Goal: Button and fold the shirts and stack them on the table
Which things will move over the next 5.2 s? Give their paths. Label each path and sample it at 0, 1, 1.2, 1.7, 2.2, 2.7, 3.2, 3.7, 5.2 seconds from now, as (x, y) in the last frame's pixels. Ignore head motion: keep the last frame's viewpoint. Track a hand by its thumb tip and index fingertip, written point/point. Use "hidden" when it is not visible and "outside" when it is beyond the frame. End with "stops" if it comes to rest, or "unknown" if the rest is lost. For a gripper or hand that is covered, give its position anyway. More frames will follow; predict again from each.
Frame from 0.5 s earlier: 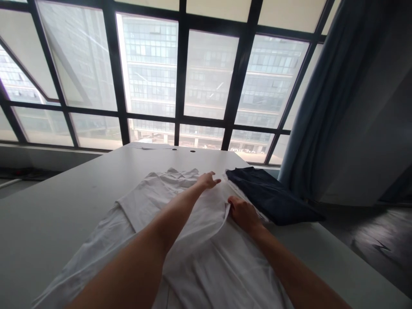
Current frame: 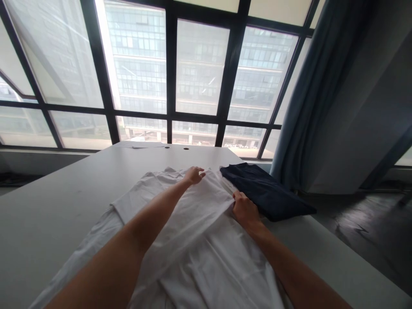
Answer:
white long-sleeved shirt: (180, 236) (118, 248) (138, 222) (134, 223) (131, 219) (131, 219) (131, 219) (131, 219) (146, 216)
left hand: (205, 175)/(204, 171) (131, 197)/(133, 187) (137, 192)/(135, 183) (138, 194)/(139, 186) (139, 207)/(141, 195) (144, 190)/(146, 182) (152, 213)/(159, 200) (145, 204)/(151, 196) (80, 233)/(66, 234)
right hand: (239, 200)/(232, 197) (186, 197)/(189, 189) (186, 186)/(191, 179) (189, 187)/(194, 180) (193, 200)/(198, 190) (131, 244)/(133, 219) (175, 210)/(179, 196) (177, 219)/(179, 206) unknown

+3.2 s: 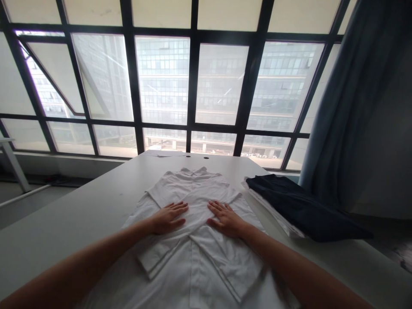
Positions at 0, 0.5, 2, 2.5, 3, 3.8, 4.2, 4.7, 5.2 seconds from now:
white long-sleeved shirt: (193, 221) (193, 221) (187, 223) (207, 231) (196, 228) (183, 237) (178, 288) (191, 256) (201, 241)
left hand: (185, 220)/(189, 208) (178, 210)/(182, 202) (131, 232)/(119, 231) (186, 238)/(183, 240) (174, 245)/(180, 223) (176, 259)/(185, 232) (184, 286)/(186, 284) (194, 248)/(204, 235) (216, 215)/(217, 203)
right hand: (207, 219)/(208, 204) (211, 228)/(210, 215) unknown

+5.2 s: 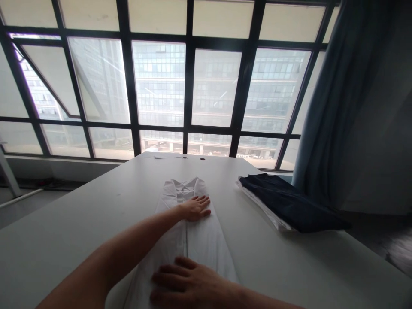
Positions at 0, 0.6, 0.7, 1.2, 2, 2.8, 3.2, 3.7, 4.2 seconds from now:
white long-sleeved shirt: (187, 240) (187, 240) (187, 240) (187, 240) (187, 240) (187, 240) (187, 240) (197, 239) (193, 213)
left hand: (210, 212)/(211, 201) (207, 192)/(207, 187) (197, 197)/(199, 190) (181, 188)/(180, 181) (189, 212)/(192, 201) (169, 286)/(185, 251) (151, 254)/(168, 247) (160, 264)/(179, 245) (148, 199)/(162, 208)
right hand: outside/(152, 300) outside/(155, 296) outside/(155, 295) (172, 298)/(159, 277) (181, 296)/(168, 256) (190, 254)/(181, 246) (229, 214)/(222, 211) (233, 250)/(218, 227) (234, 207)/(232, 223)

